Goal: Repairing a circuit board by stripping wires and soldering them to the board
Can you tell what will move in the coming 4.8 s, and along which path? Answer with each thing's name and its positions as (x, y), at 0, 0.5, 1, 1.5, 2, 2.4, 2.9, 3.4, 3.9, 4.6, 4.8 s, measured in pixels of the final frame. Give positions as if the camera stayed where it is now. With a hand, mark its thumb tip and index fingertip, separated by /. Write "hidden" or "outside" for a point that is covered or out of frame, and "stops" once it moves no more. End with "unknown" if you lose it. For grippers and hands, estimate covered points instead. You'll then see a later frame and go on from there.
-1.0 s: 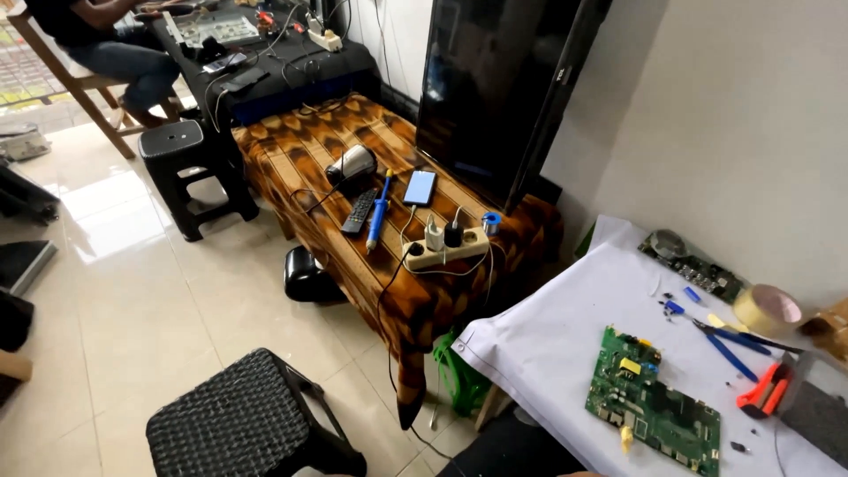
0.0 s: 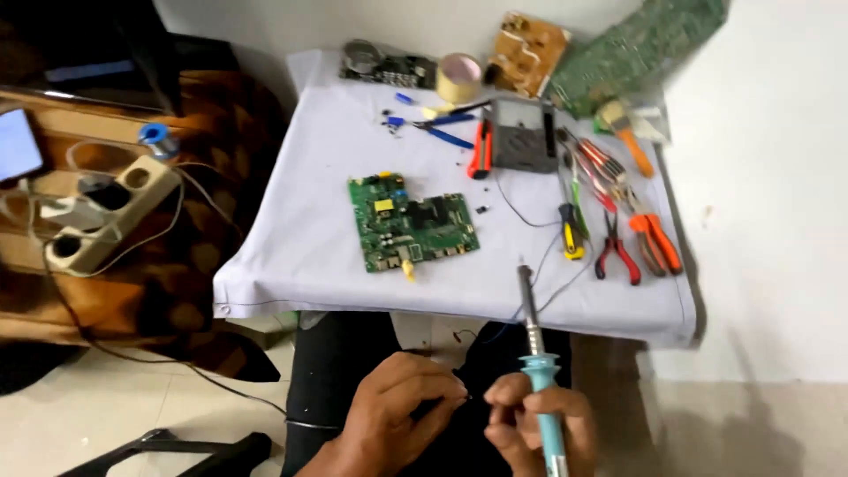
light-blue soldering iron: (538, 364) (540, 352) (553, 339) (566, 325) (576, 314) (566, 328) (568, 337) (568, 335) (567, 334) (581, 318) (583, 332)
short thin wire: (466, 396) (481, 404) (465, 342) (447, 271) (430, 202) (456, 190) (454, 194) (455, 196) (454, 198) (464, 205) (465, 208)
left hand: (461, 396)/(458, 392) (473, 406)/(475, 399) unknown

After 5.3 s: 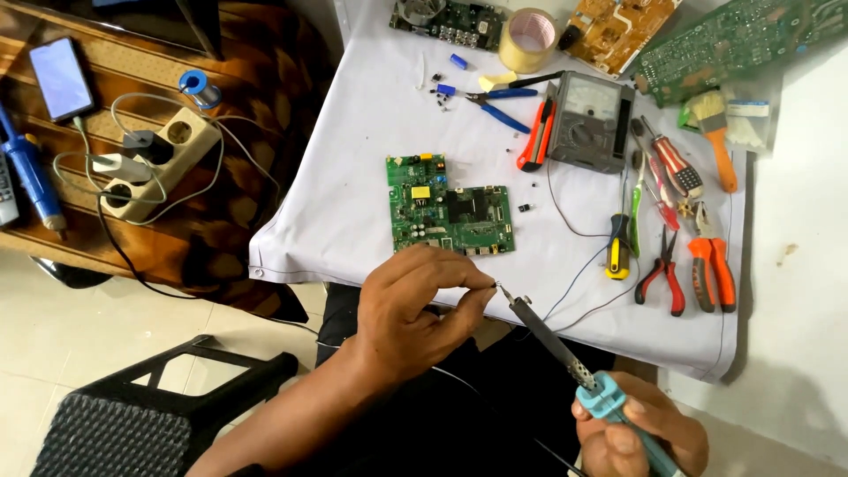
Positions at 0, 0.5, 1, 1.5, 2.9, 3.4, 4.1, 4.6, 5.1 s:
light-blue soldering iron: (598, 392) (595, 391) (602, 384) (600, 392) (613, 399) (603, 398) (598, 393) (600, 395) (639, 412)
left hand: (486, 281)/(482, 283) (486, 276)/(481, 280) (486, 279)/(486, 279) (490, 281)/(485, 279) (491, 288)/(485, 298) stops
right hand: (617, 427)/(633, 405) (621, 422)/(629, 405) (626, 414)/(633, 392) (631, 422)/(636, 407) (621, 424)/(647, 401) (634, 426)/(638, 409) (627, 423)/(632, 407) (619, 426)/(626, 423) (631, 413)/(655, 407)

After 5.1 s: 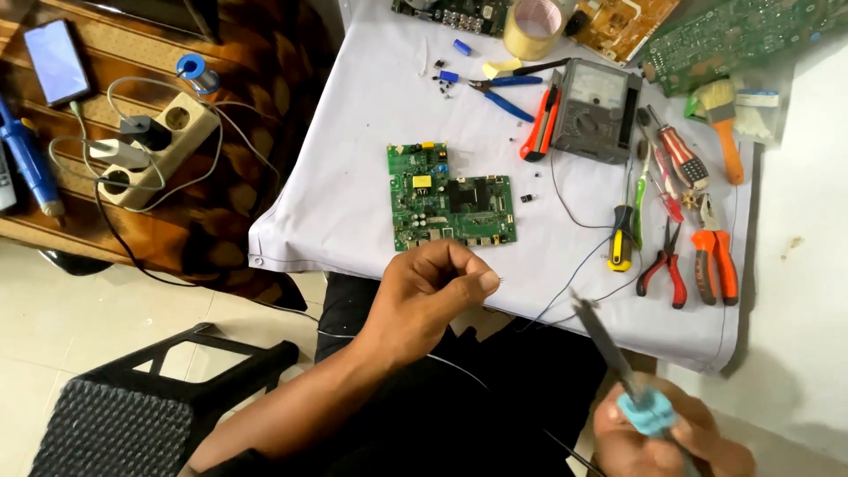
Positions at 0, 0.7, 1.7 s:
light-blue soldering iron: (641, 405) (604, 392) (608, 368)
right hand: (634, 406)/(657, 400) (634, 421)/(637, 409) (635, 395)/(624, 382)

